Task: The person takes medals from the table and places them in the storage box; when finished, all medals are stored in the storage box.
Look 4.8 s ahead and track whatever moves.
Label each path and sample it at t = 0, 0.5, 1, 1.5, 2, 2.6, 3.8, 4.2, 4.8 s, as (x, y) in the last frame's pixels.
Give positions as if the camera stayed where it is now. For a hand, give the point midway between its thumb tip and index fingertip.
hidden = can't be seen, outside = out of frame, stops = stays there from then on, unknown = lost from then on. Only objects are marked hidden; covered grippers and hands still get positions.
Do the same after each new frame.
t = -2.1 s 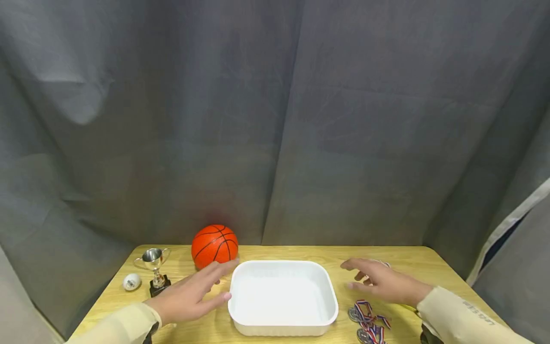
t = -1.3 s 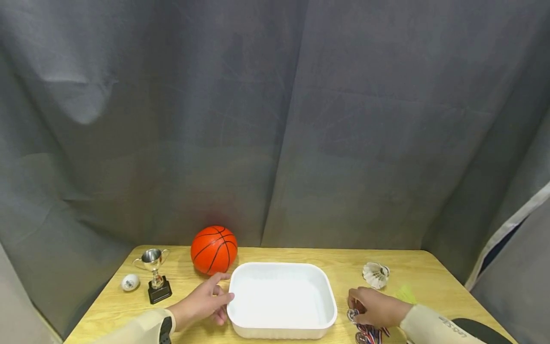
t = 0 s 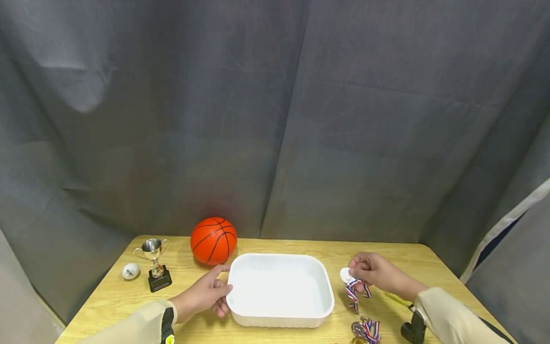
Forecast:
silver medal with striped ribbon: (349, 277) (330, 239) (270, 253) (249, 292) stops
silver medal with striped ribbon: (358, 329) (358, 329) (358, 329) hidden hidden hidden (361, 327) (364, 327) (372, 313)
right hand: (355, 269) (339, 234) (281, 248) (259, 286) (261, 290) (267, 265) (367, 323) (368, 322) (378, 305)

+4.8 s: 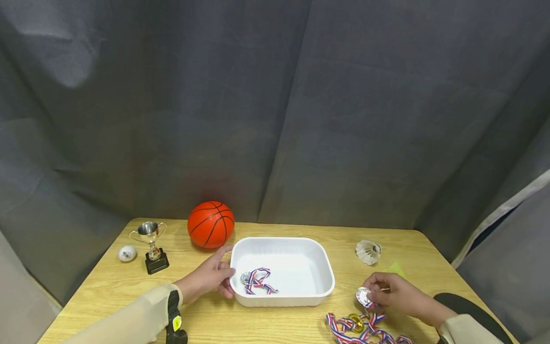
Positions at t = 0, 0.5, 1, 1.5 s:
silver medal with striped ribbon: (365, 297) (369, 260) (371, 224) (358, 182)
right hand: (371, 290) (376, 256) (378, 221) (366, 182)

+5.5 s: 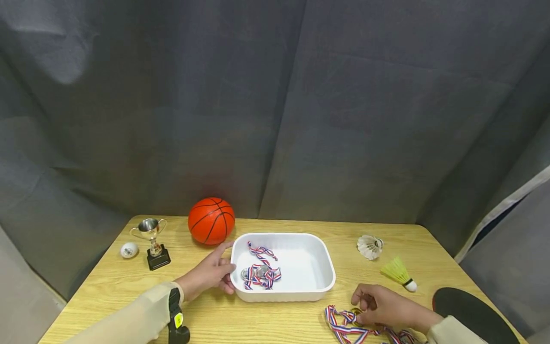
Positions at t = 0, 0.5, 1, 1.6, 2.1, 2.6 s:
gold medal with striped ribbon: (356, 314) (359, 311) (366, 305) (375, 251) (359, 204) (297, 193)
right hand: (361, 308) (361, 307) (369, 298) (383, 246) (366, 203) (305, 192)

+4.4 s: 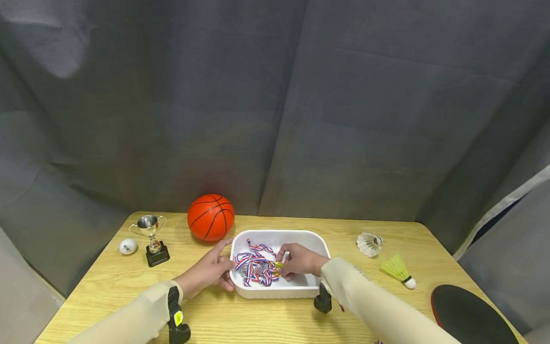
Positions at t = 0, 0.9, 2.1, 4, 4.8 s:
silver medal with striped ribbon: hidden (407, 339) (411, 336) (407, 304) (373, 217)
right hand: (287, 266) (307, 248) (407, 324) (408, 296) (378, 211)

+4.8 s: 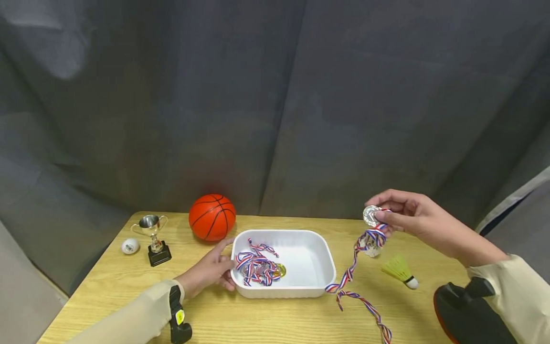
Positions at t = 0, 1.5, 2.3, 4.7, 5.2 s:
silver medal with striped ribbon: (373, 217) (293, 265) stops
right hand: (379, 211) (303, 259) (302, 265) unknown

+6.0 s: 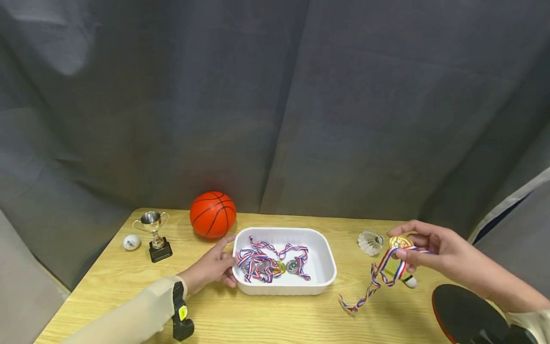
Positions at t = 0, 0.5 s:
gold medal with long striped ribbon: (399, 246) (367, 185)
right hand: (398, 245) (367, 189)

